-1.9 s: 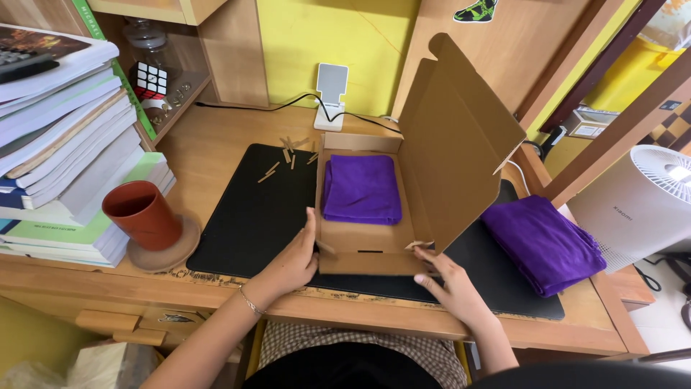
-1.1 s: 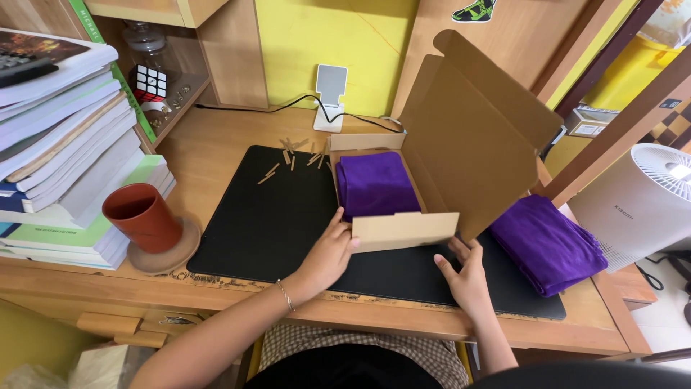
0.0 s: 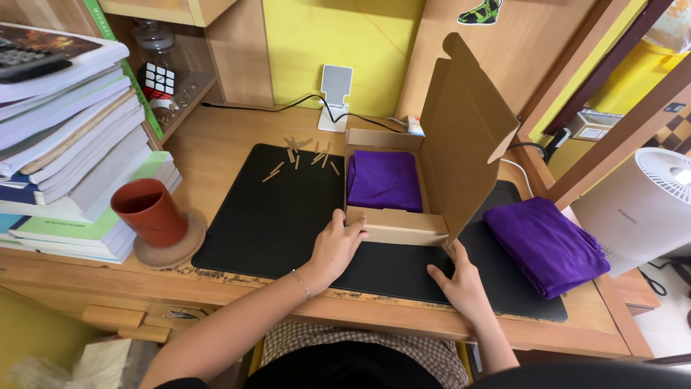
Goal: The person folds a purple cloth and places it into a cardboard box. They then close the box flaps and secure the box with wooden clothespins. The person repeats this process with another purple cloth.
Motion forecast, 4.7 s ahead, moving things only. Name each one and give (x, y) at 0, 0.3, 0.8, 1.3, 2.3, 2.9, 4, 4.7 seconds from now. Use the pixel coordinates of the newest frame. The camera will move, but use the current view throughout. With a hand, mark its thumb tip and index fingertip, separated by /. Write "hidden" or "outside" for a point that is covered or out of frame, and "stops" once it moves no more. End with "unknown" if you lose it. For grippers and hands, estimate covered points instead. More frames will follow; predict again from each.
brown cardboard box: (416, 186) (414, 187) (416, 189) (416, 189) (396, 189) (391, 189) (393, 191) (395, 206)
folded purple cloth: (384, 180) (384, 184) (384, 184) (384, 184) (382, 227) (382, 228) (382, 228) (384, 250)
left hand: (364, 234)/(361, 222) (367, 232)/(358, 233) (364, 229)/(364, 212) (363, 226)/(364, 215) (283, 169)/(286, 164) (330, 187)/(311, 167) (320, 181)/(319, 173) (308, 172)/(323, 174)
right hand: (430, 268)/(448, 235) (420, 262)/(434, 238) (360, 241)/(372, 229) (357, 242)/(369, 228) (468, 199)/(465, 219) (445, 227)/(447, 191) (482, 185)/(466, 182) (462, 202)/(468, 199)

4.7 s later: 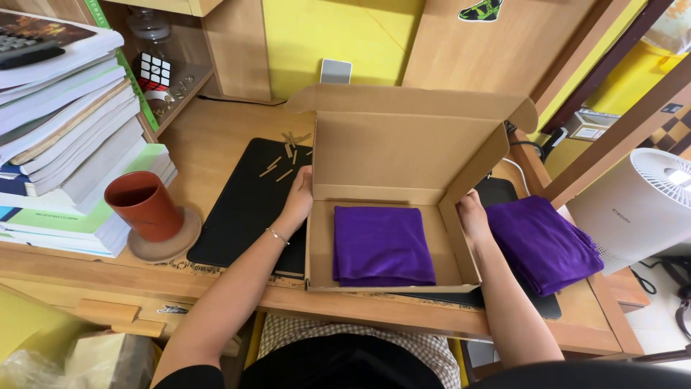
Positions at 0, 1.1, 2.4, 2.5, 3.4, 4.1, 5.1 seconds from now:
brown cardboard box: (393, 203) (388, 239) (386, 242) (381, 249) (373, 247) (441, 241) (430, 193)
folded purple cloth: (381, 246) (374, 271) hidden hidden hidden hidden hidden
left hand: (306, 167)/(322, 170) (326, 178)/(325, 176) (329, 186)/(327, 177) (329, 192)/(323, 174) (306, 287)/(292, 217) (344, 240)/(358, 219) (334, 145)/(341, 127)
right hand: (459, 200)/(465, 197) (446, 203)/(435, 200) (445, 204)/(435, 200) (441, 204)/(437, 198) (448, 298)/(452, 252) (550, 254)/(530, 217) (550, 177)/(543, 161)

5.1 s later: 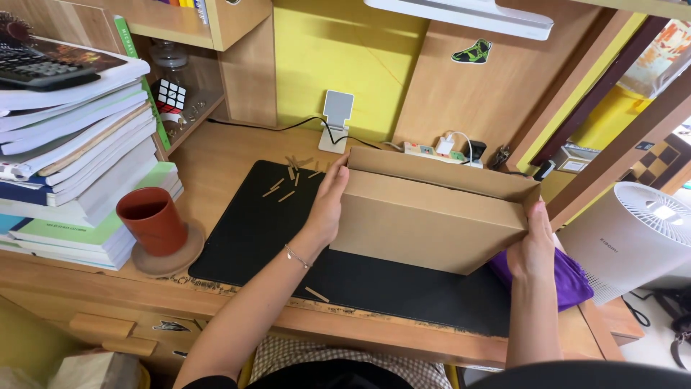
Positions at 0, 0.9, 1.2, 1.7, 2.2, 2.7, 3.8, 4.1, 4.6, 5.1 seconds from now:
brown cardboard box: (430, 214) (432, 215) (427, 217) (425, 220) (399, 220) (398, 225) stops
left hand: (341, 167)/(347, 151) (346, 159)/(357, 141) (342, 156)/(357, 164) (344, 181)/(346, 170) (335, 190)/(339, 192) (351, 189)/(342, 194) (347, 181)/(345, 188) stops
right hand: (541, 202)/(533, 187) (541, 193)/(533, 173) (544, 193)/(526, 193) (533, 213)/(520, 198) (469, 209)/(463, 207) (459, 216)/(458, 214) stops

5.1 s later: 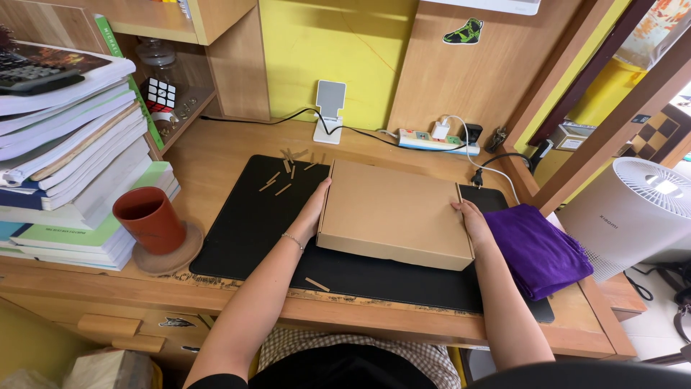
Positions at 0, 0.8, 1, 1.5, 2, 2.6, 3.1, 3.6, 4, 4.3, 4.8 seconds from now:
brown cardboard box: (395, 215) (395, 216) (395, 216) (392, 220) (307, 273) (192, 354) hidden hidden hidden hidden hidden
folded purple cloth: (538, 250) (538, 250) (538, 250) (538, 250) (538, 250) (538, 250) (538, 250) (529, 242) stops
small cardboard strip: (317, 284) (317, 284) (317, 284) (317, 284) (317, 284) (317, 284) (317, 284) (317, 284) (317, 284) (315, 285) (312, 260)
left hand: (338, 171)/(336, 177) (347, 181)/(339, 193) (347, 181)/(339, 193) (347, 199)/(328, 195) (358, 318)/(350, 240) (256, 312)/(235, 317) unknown
right hand: (452, 203)/(455, 199) (452, 204)/(455, 199) (452, 204)/(455, 199) (449, 201)/(449, 202) (386, 235)/(387, 224) (298, 316)/(293, 284) (460, 246)/(454, 236) (504, 257)/(525, 240) (503, 250)/(518, 238) (502, 250)/(517, 238) (494, 254)/(513, 239)

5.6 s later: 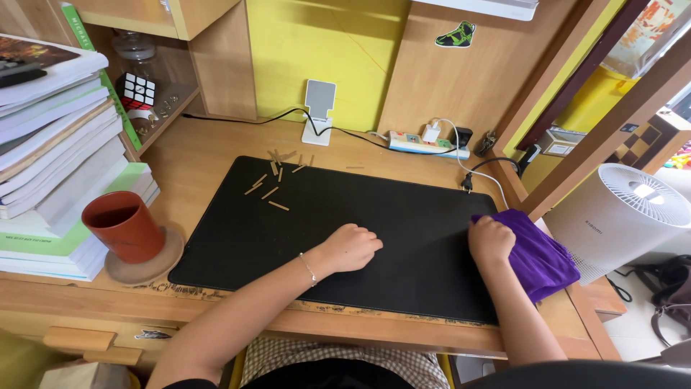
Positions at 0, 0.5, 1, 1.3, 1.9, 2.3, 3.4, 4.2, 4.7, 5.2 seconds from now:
folded purple cloth: (526, 252) (437, 206) (365, 234) (360, 227) (354, 206) (351, 208) (345, 210) (347, 211) (359, 209) (386, 205)
left hand: (369, 248)/(373, 251) (377, 218)/(367, 193) (347, 213)/(350, 201) (342, 198)/(341, 189) (375, 225)/(375, 204) (367, 217)/(370, 202) (367, 229)/(366, 223) (362, 230)/(373, 211) (366, 226)/(376, 212) (353, 223)/(359, 209)
right hand: (467, 226)/(492, 223) (468, 175)/(474, 184) (394, 208)/(394, 210) (406, 207)/(415, 192) (384, 214)/(377, 199) (378, 222)/(372, 202) (369, 240)/(364, 209) (375, 229)/(371, 212) (394, 215)/(385, 204) (421, 200)/(418, 195)

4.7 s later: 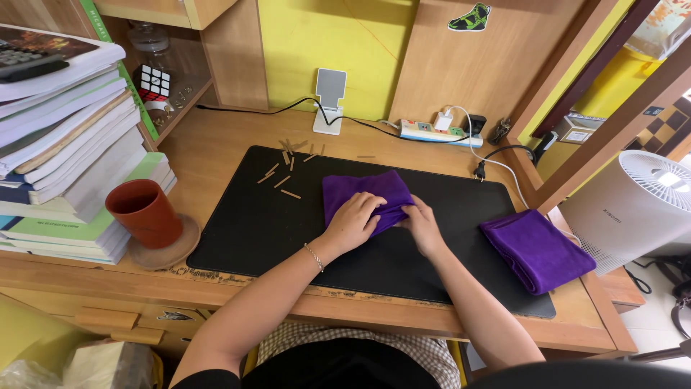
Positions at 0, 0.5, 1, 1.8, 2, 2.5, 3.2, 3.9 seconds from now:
folded purple cloth: (367, 200) (395, 196) (401, 187) (381, 199) (379, 205) (385, 220) (387, 224) (396, 213)
left hand: (375, 217)/(384, 203) (362, 213)/(368, 199) (392, 225)/(377, 177) (343, 190)/(348, 183) (346, 185)/(348, 190) (345, 196)/(330, 189) (363, 191)/(346, 187) (373, 201)/(368, 181)
right hand: (403, 206)/(395, 195) (431, 191)/(428, 186) (427, 190)/(426, 176) (421, 196)/(409, 198) (431, 189)/(413, 202) (428, 196)/(428, 207) (413, 198)/(412, 205) (442, 193)/(438, 193)

